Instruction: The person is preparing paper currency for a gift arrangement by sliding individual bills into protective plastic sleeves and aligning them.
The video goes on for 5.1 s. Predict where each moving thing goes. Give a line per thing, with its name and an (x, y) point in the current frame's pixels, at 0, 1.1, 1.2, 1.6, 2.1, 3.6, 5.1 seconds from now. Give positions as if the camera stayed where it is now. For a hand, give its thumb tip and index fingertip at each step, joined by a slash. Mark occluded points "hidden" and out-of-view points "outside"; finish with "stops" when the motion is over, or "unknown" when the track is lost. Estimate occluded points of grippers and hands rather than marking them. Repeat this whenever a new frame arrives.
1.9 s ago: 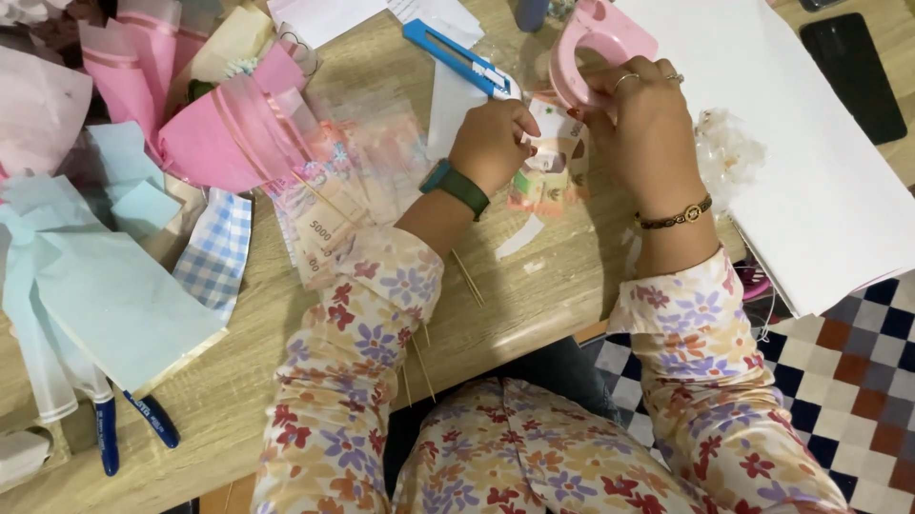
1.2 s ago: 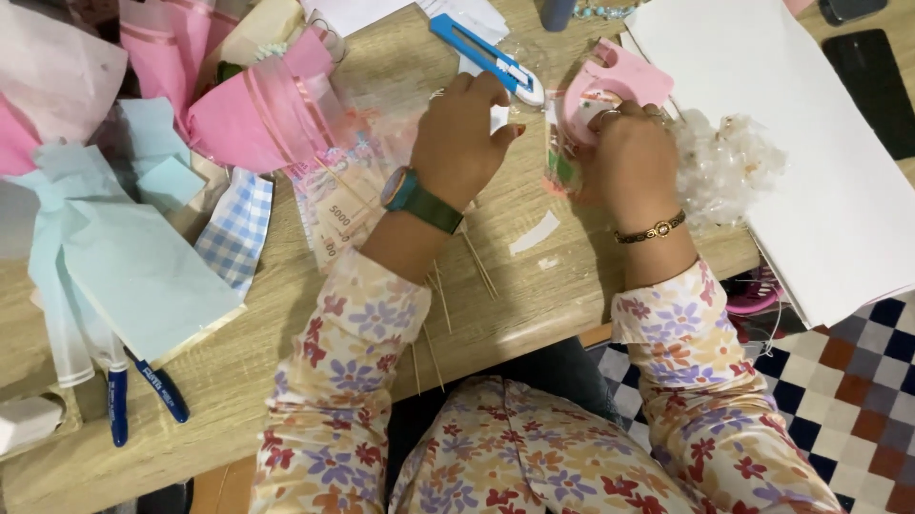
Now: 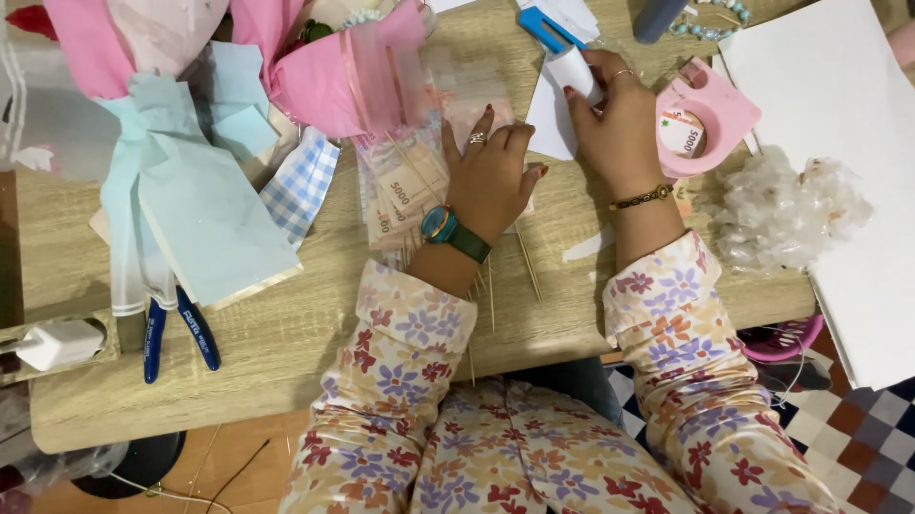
white paper slip: (572, 77) (563, 87) (572, 89) (541, 95) (590, 56) (562, 61) (551, 80)
clear plastic sleeve on a stick: (483, 171) (483, 171) (483, 171) (483, 171) (474, 170) (508, 208) (506, 211)
left hand: (539, 168)/(528, 135) (524, 125)/(525, 123) (520, 114)/(526, 143) (507, 128)/(509, 153) (489, 153)/(462, 141) (532, 149)/(531, 141) (534, 153)/(493, 173)
right hand: (575, 92)/(584, 57) (555, 102)/(574, 83) (579, 97)/(611, 140) (545, 116)/(547, 105) (589, 65)/(598, 73) (563, 77)/(573, 59) (554, 98)/(552, 100)

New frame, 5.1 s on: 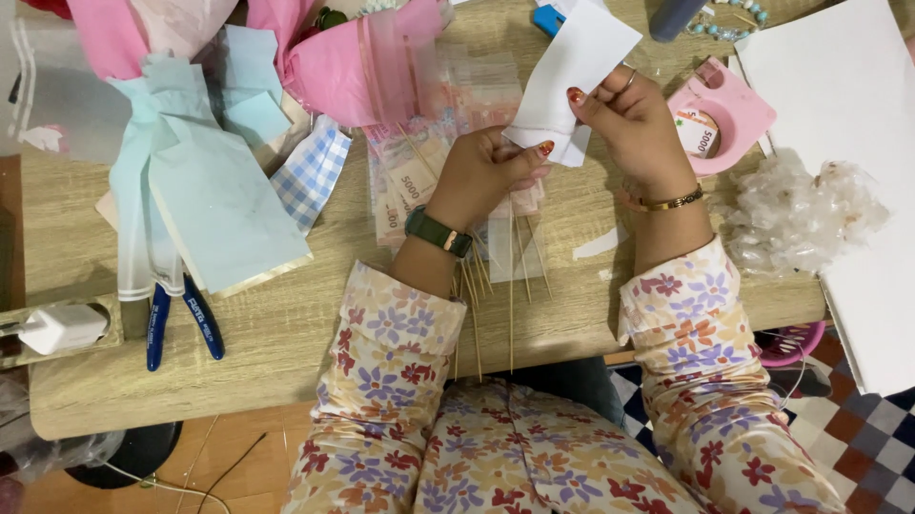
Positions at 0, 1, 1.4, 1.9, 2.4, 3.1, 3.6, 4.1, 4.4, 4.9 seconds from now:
white paper slip: (569, 77) (546, 131) (543, 147) (545, 146) (533, 180) (531, 180) (534, 186) (535, 188) (536, 196) (510, 151)
clear plastic sleeve on a stick: (518, 208) (524, 211) (529, 216) (524, 200) (527, 199) (527, 194) (529, 196) (534, 192) (536, 196) (510, 151)
left hand: (549, 150)/(506, 169) (555, 158)/(552, 164) (540, 139)/(545, 135) (544, 158)/(527, 131) (556, 160)/(541, 134) (558, 165)/(539, 139) (561, 167)/(543, 140) (544, 149)/(500, 172) (542, 148)/(544, 158) (490, 102)/(474, 105)
right hand: (571, 96)/(569, 97) (562, 94)/(548, 91) (540, 146)/(543, 105) (558, 104)/(566, 108) (551, 118)/(558, 125) (547, 127)/(552, 119) (548, 141)/(554, 125) (552, 125)/(556, 122) (554, 130)/(558, 132) (571, 125)/(552, 126)

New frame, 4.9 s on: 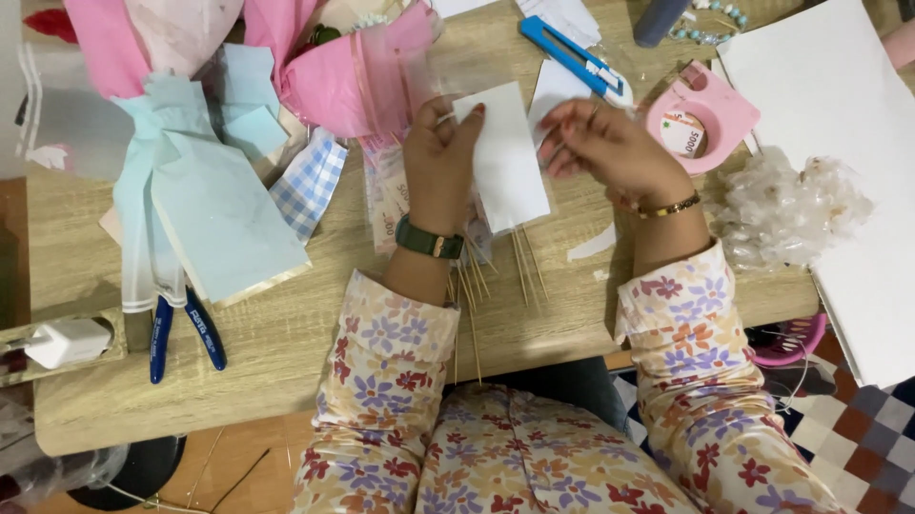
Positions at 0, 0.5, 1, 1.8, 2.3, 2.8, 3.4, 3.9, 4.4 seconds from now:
white paper slip: (502, 157) (497, 58) outside (465, 2) stops
clear plastic sleeve on a stick: (502, 157) (497, 58) outside (465, 2) stops
5000 rupiah banknote: hidden (502, 162) (502, 162) (502, 162) (502, 162) (502, 162) (499, 163) (520, 144) (489, 149)
clear plastic sleeve on a stick: hidden (500, 156) (500, 156) (500, 156) (500, 156) (500, 156) (497, 157) (519, 141) (487, 142)
left hand: (481, 110)/(465, 113) (453, 72)/(446, 76) (520, 83)/(478, 49) (512, 93)/(506, 43) (516, 190)/(478, 136) (512, 183)/(491, 133) (479, 171)/(478, 133) (485, 152)/(482, 117) (482, 124)/(472, 108)
right hand: (560, 129)/(542, 131) (576, 127)/(575, 116) (582, 8)/(576, 5) (545, 1)/outside (513, 155)/(521, 133) (513, 161)/(511, 138) (495, 177)/(507, 136) (519, 159)/(524, 107) (501, 146)/(509, 102)

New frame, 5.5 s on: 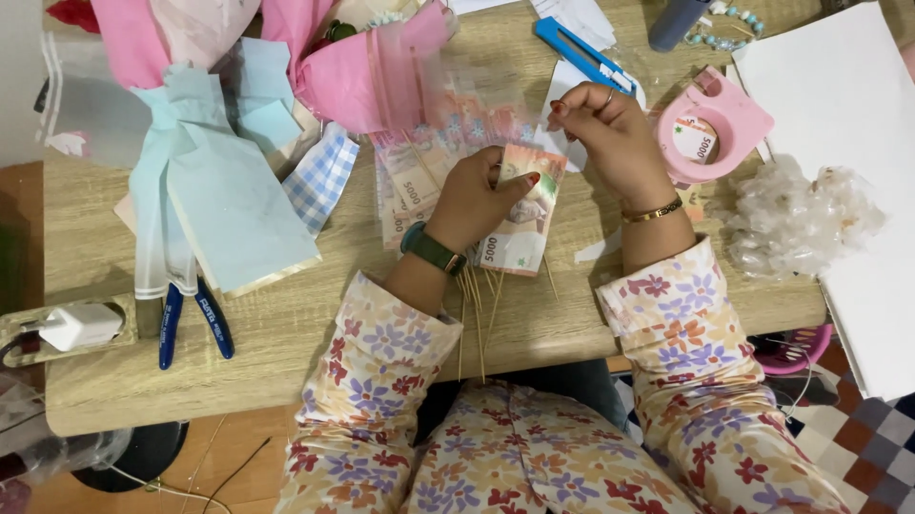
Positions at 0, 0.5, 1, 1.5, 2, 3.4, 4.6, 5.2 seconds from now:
pink tape dispenser: (713, 124) (713, 124) (713, 124) (713, 124) (713, 124) (713, 124) (769, 83) (723, 118)
5000 rupiah banknote: (520, 210) (521, 212) (522, 218) (532, 214) (544, 199) (589, 46) (683, 150) (676, 146)
clear plastic sleeve on a stick: (520, 207) (521, 209) (522, 216) (526, 222) (528, 224) (512, 184) stops
left hand: (535, 177)/(494, 185) (528, 186)/(522, 170) (534, 192)/(523, 169) (544, 199)/(536, 176) (552, 201)/(532, 186) (450, 146)/(471, 88) (645, 180)/(655, 152) (640, 151)/(646, 142)
right hand: (557, 108)/(555, 119) (544, 141)/(542, 141) (547, 175)/(534, 154) (563, 180)/(541, 136) (559, 153)/(546, 118) (603, 82)/(634, 31) (732, 137)/(750, 126) (715, 174)/(711, 179)

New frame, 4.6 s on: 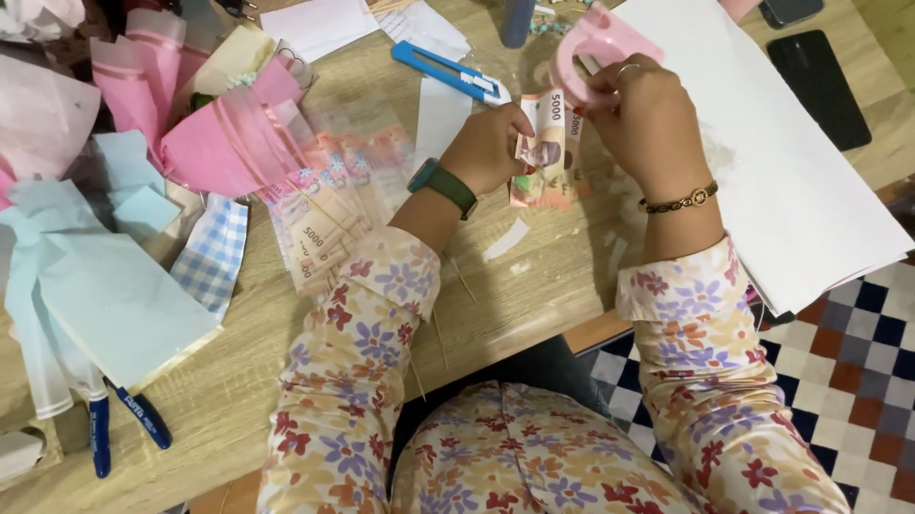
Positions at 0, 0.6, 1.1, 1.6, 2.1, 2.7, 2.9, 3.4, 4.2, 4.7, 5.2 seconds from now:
pink tape dispenser: (600, 54) (577, 94) (563, 103) stops
clear plastic sleeve on a stick: (389, 186) (389, 186) (389, 186) (389, 186) (384, 214) (381, 228) (378, 231) (379, 226) (392, 221) (401, 218) (401, 220)
white paper slip: (442, 120) (442, 120) (442, 120) (442, 120) (435, 124) (425, 132) (420, 135) (431, 135) (420, 105) (422, 119) (410, 137)
left hand: (528, 166)/(528, 139) (520, 140)/(523, 130) (400, 167)/(381, 145) (404, 192)/(381, 162) (386, 193)/(379, 156) (384, 189)/(379, 165) (383, 180)/(376, 165) (361, 171)/(361, 170) (394, 167)/(388, 162) (397, 169)/(389, 158) (396, 165)/(389, 153)
right hand: (585, 110)/(597, 96) (585, 146)/(584, 151) (505, 151)/(513, 120) (443, 163)/(426, 118) (448, 146)/(425, 122) (423, 112)/(424, 103) (414, 122)/(420, 114) (434, 119)/(441, 78) (438, 91)/(445, 88) (437, 98)/(457, 114) (425, 113)/(418, 117)

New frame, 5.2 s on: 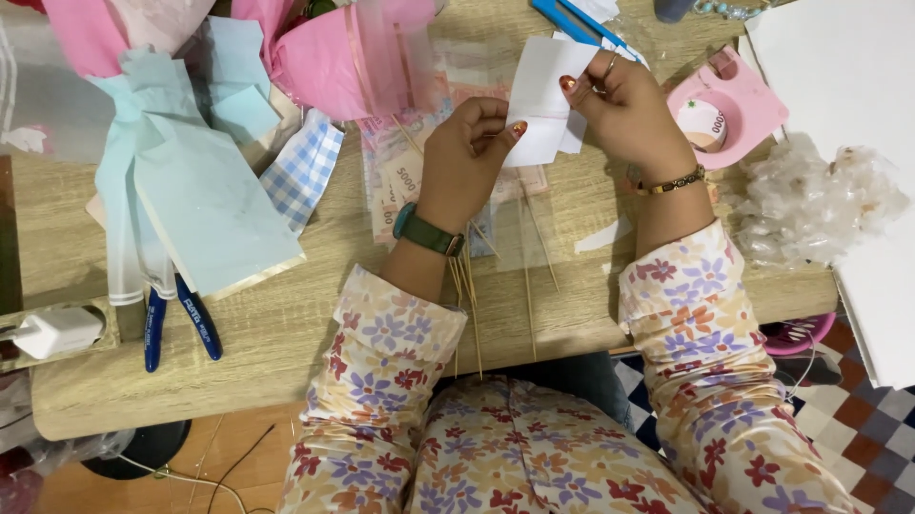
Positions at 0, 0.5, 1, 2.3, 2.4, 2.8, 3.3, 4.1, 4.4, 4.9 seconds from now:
clear plastic sleeve on a stick: (528, 191) (524, 194) (515, 200) (528, 191) (527, 193) (526, 195) (523, 199) (530, 193) (528, 169) (485, 103)
white paper slip: (543, 100) (546, 111) (536, 149) (532, 188) (530, 191) (529, 195) (526, 196) (530, 192) (528, 169) (485, 103)
left hand: (521, 128)/(514, 113) (533, 137)/(518, 112) (527, 137)/(511, 112) (544, 169)/(527, 123) (543, 165)/(526, 122) (543, 160)/(526, 119) (532, 152)/(519, 114) (541, 183)/(523, 135) (533, 160)/(505, 123) (480, 105)/(444, 80)
right hand: (566, 77)/(555, 80) (534, 118)/(556, 63) (539, 111)/(540, 121) (547, 139)/(549, 131) (549, 135)/(553, 130) (556, 125)/(553, 132) (546, 147)/(539, 131) (550, 144)/(550, 140) (587, 76)/(583, 47) (558, 192)/(545, 175)

